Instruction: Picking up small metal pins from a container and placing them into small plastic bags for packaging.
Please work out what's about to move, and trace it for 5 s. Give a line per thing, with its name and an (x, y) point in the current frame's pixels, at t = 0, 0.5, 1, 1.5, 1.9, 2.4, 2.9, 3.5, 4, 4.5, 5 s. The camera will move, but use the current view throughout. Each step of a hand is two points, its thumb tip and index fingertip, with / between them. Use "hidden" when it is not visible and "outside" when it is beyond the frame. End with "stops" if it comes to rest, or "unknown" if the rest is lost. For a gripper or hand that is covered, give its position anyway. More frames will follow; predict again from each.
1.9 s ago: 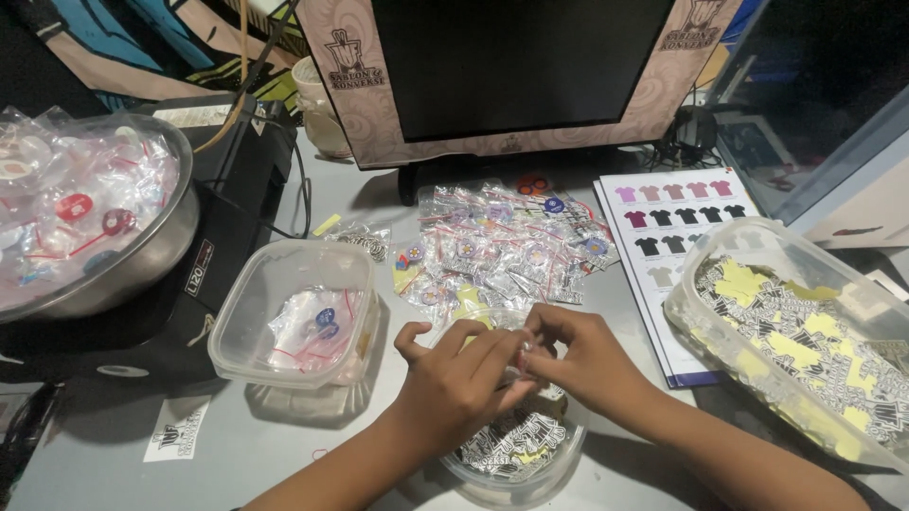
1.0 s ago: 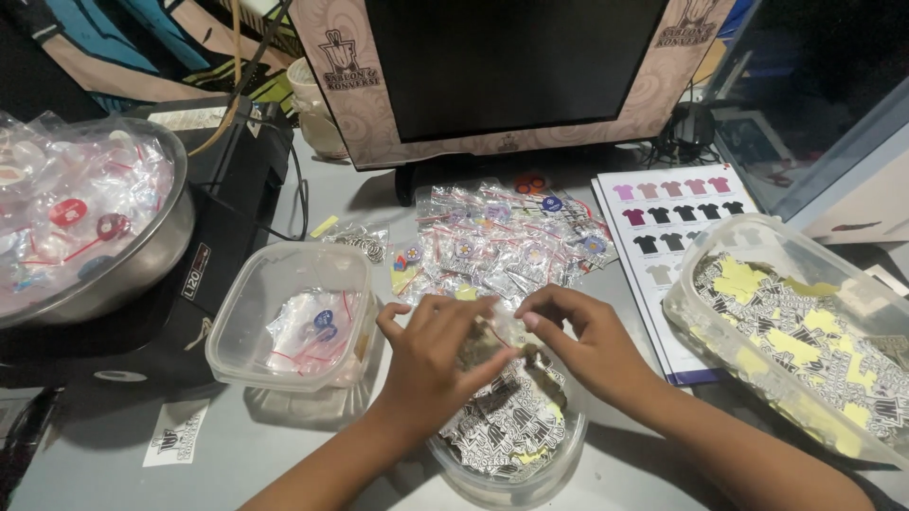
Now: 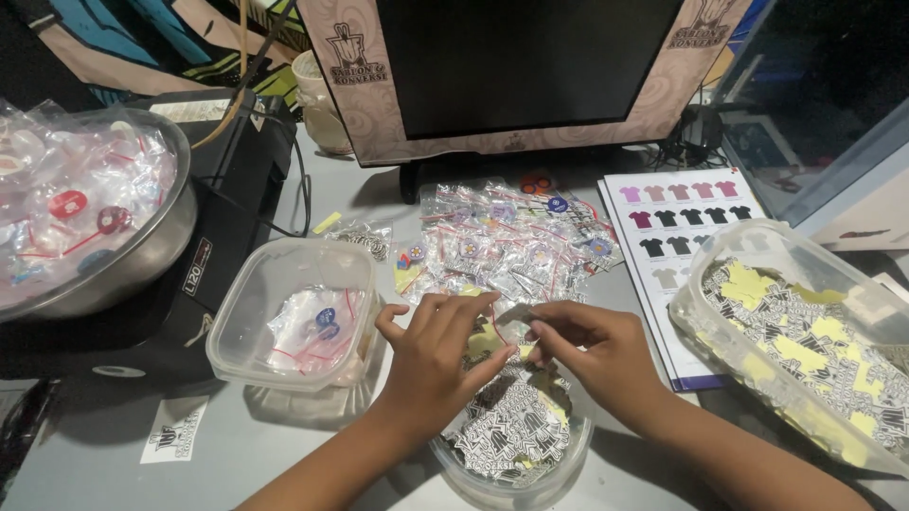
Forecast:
small clear zip bag: (486, 331) (502, 335) (511, 353) (513, 360) (513, 360) (509, 350) (506, 351) (506, 347) (506, 348) (507, 349) (509, 335)
left hand: (510, 348)/(496, 301) (510, 340)/(509, 305) (509, 350)/(521, 318) (524, 370)/(529, 327) (533, 390)/(525, 317) (501, 338)/(505, 327) (498, 337)/(497, 335) (495, 332)/(492, 331) (496, 331)/(494, 328) (504, 338)/(502, 337) (503, 337)/(500, 318)
right hand: (531, 335)/(525, 318) (524, 341)/(520, 348) (527, 348)/(527, 351) (527, 346)/(524, 340) (522, 347)/(533, 351) (516, 351)/(540, 349) (516, 343)/(529, 352) (526, 339)/(518, 346) (525, 342)/(523, 345) (525, 338)/(516, 342) (531, 329)/(528, 329)

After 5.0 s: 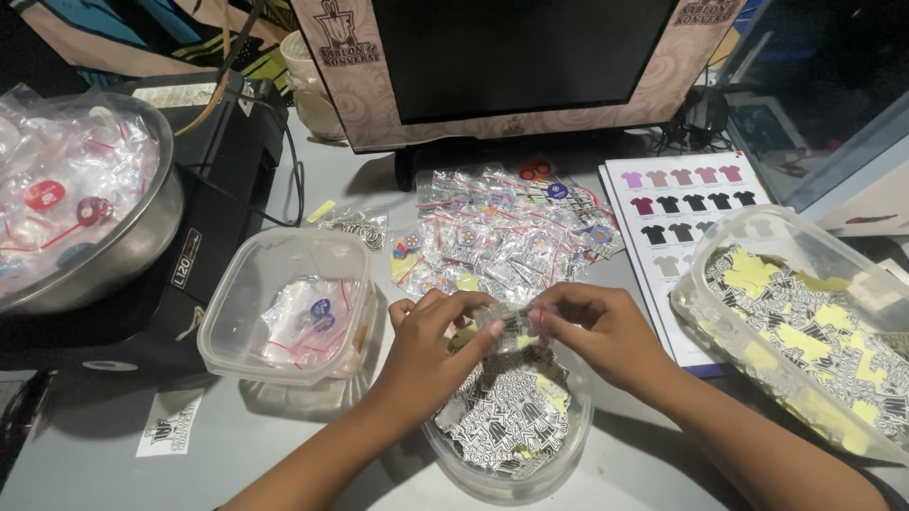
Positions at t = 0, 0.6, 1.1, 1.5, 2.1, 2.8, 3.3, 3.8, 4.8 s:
small clear zip bag: (508, 326) (507, 323) (511, 327) (513, 329) (504, 340) (480, 316) (480, 321) (491, 323) (508, 339)
black-and-white logo sticker: hidden hidden hidden hidden hidden hidden (540, 348) (523, 314) (518, 334)
left hand: (502, 329)/(499, 309) (496, 328)/(496, 301) (500, 332)/(498, 307) (501, 331)/(499, 310) (526, 364)/(512, 306) (501, 335)/(486, 281) (501, 334)/(491, 286) (505, 342)/(500, 299) (512, 347)/(514, 311)
right hand: (531, 320)/(528, 319) (533, 321)/(533, 323) (530, 324)/(540, 331) (529, 325)/(529, 325) (522, 332)/(517, 321) (515, 426)/(533, 386) (533, 332)/(541, 328) (534, 317)/(525, 322) (522, 339)/(528, 342)

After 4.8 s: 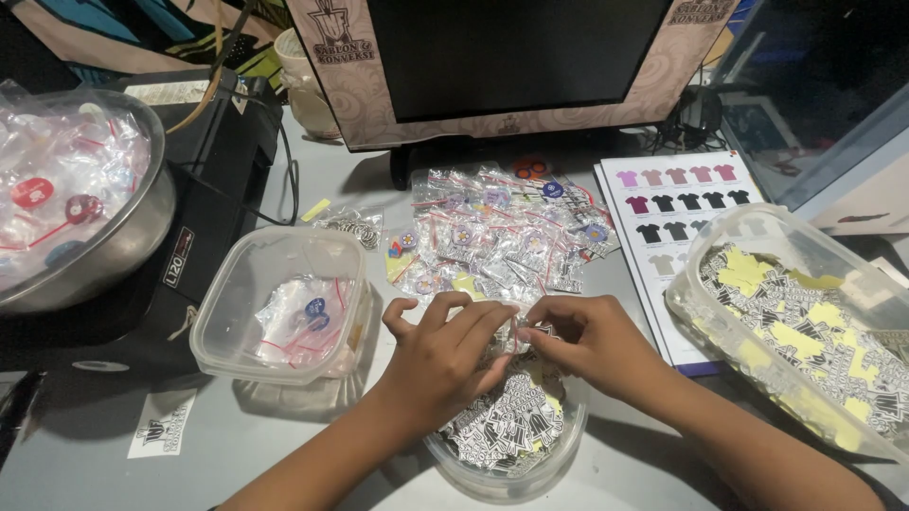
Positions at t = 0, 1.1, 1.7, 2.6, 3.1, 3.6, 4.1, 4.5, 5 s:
small clear zip bag: (503, 338) (505, 338) (496, 345) (498, 329) (508, 320) stops
left hand: (507, 346)/(509, 310) (493, 337)/(502, 321) (498, 348)/(504, 325) (494, 332)/(486, 296) (490, 329)/(492, 292) (499, 341)/(494, 299) (492, 334)/(482, 310) (494, 338)/(483, 309) (481, 317)/(474, 318)
right hand: (517, 338)/(523, 341) (517, 333)/(543, 337) (515, 344)/(522, 343) (520, 335)/(527, 336) (527, 327)/(550, 325) (521, 331)/(543, 331) (529, 315)/(527, 319) (528, 321)/(529, 322) (545, 298)/(531, 310)

